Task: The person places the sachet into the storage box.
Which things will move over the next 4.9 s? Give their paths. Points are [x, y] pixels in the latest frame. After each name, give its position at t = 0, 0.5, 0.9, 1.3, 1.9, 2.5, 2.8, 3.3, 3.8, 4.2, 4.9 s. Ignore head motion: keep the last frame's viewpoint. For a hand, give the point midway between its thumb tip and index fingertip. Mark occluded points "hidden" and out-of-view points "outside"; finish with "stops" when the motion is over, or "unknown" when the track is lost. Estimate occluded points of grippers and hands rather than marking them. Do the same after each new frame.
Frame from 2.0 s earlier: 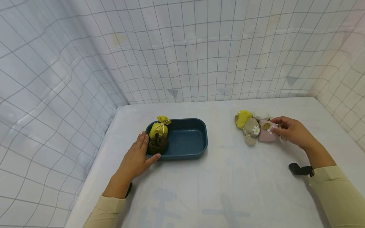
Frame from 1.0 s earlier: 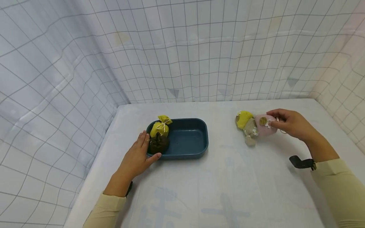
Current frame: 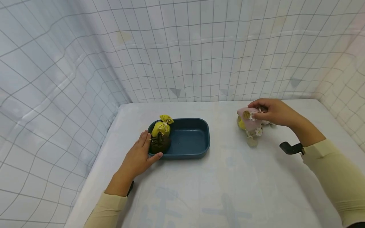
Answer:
pink sachet with white flower: [250, 119] [233, 118] [219, 120] [207, 122] [192, 127] [185, 131] [184, 133] stops
right hand: [244, 112] [226, 113] [211, 115] [198, 118] [182, 123] [173, 128] [171, 132] [169, 133] [172, 127] [187, 116] [219, 117]

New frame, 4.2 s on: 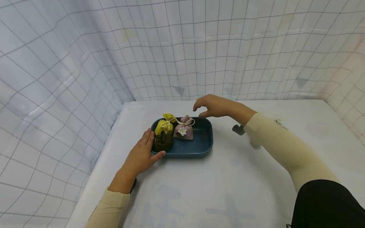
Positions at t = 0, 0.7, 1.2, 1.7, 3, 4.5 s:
beige sachet with white flower: [255, 144] [255, 144] [255, 144] [255, 144] [263, 134] [261, 131]
right hand: [190, 115] [222, 116] [244, 115] [252, 120] [250, 132] [251, 131]

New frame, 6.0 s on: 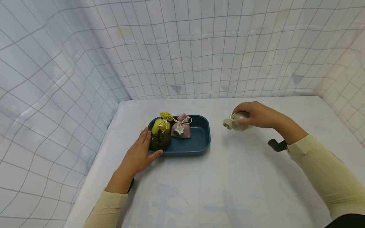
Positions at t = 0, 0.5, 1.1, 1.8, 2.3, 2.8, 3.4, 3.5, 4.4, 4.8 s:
beige sachet with white flower: [239, 122] [228, 120] [215, 122] [194, 125] [183, 128] [175, 129] [175, 132] [175, 133] [181, 144] [180, 144]
right hand: [228, 120] [217, 118] [204, 121] [183, 124] [172, 127] [165, 130] [166, 131] [166, 131] [174, 140] [177, 144]

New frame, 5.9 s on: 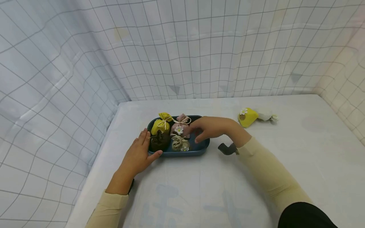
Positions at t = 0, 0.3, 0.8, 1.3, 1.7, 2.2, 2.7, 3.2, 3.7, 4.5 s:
right hand: [185, 139] [197, 134] [220, 128] [242, 118] [245, 109] [239, 104] [237, 107] [239, 110] [240, 112] [240, 118]

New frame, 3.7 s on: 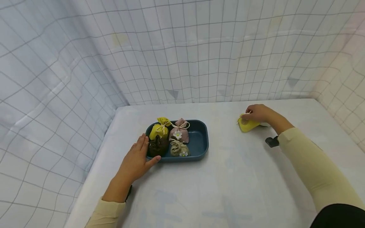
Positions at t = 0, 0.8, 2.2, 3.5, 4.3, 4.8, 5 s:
yellow sachet with white flower: [248, 124] [248, 127] [246, 127] [238, 121] [228, 118] [222, 116] [220, 116]
right hand: [238, 116] [238, 122] [237, 123] [230, 118] [221, 115] [215, 113] [214, 112]

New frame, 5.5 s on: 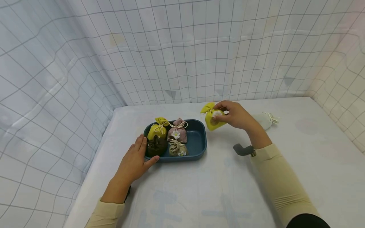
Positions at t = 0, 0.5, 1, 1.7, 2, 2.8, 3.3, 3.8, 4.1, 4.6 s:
yellow sachet with white flower: [214, 118] [207, 120] [199, 120] [192, 124] [190, 126] [191, 131] stops
right hand: [207, 114] [199, 116] [192, 116] [185, 120] [183, 124] [185, 129] [185, 127] [197, 122] [212, 119] [240, 116]

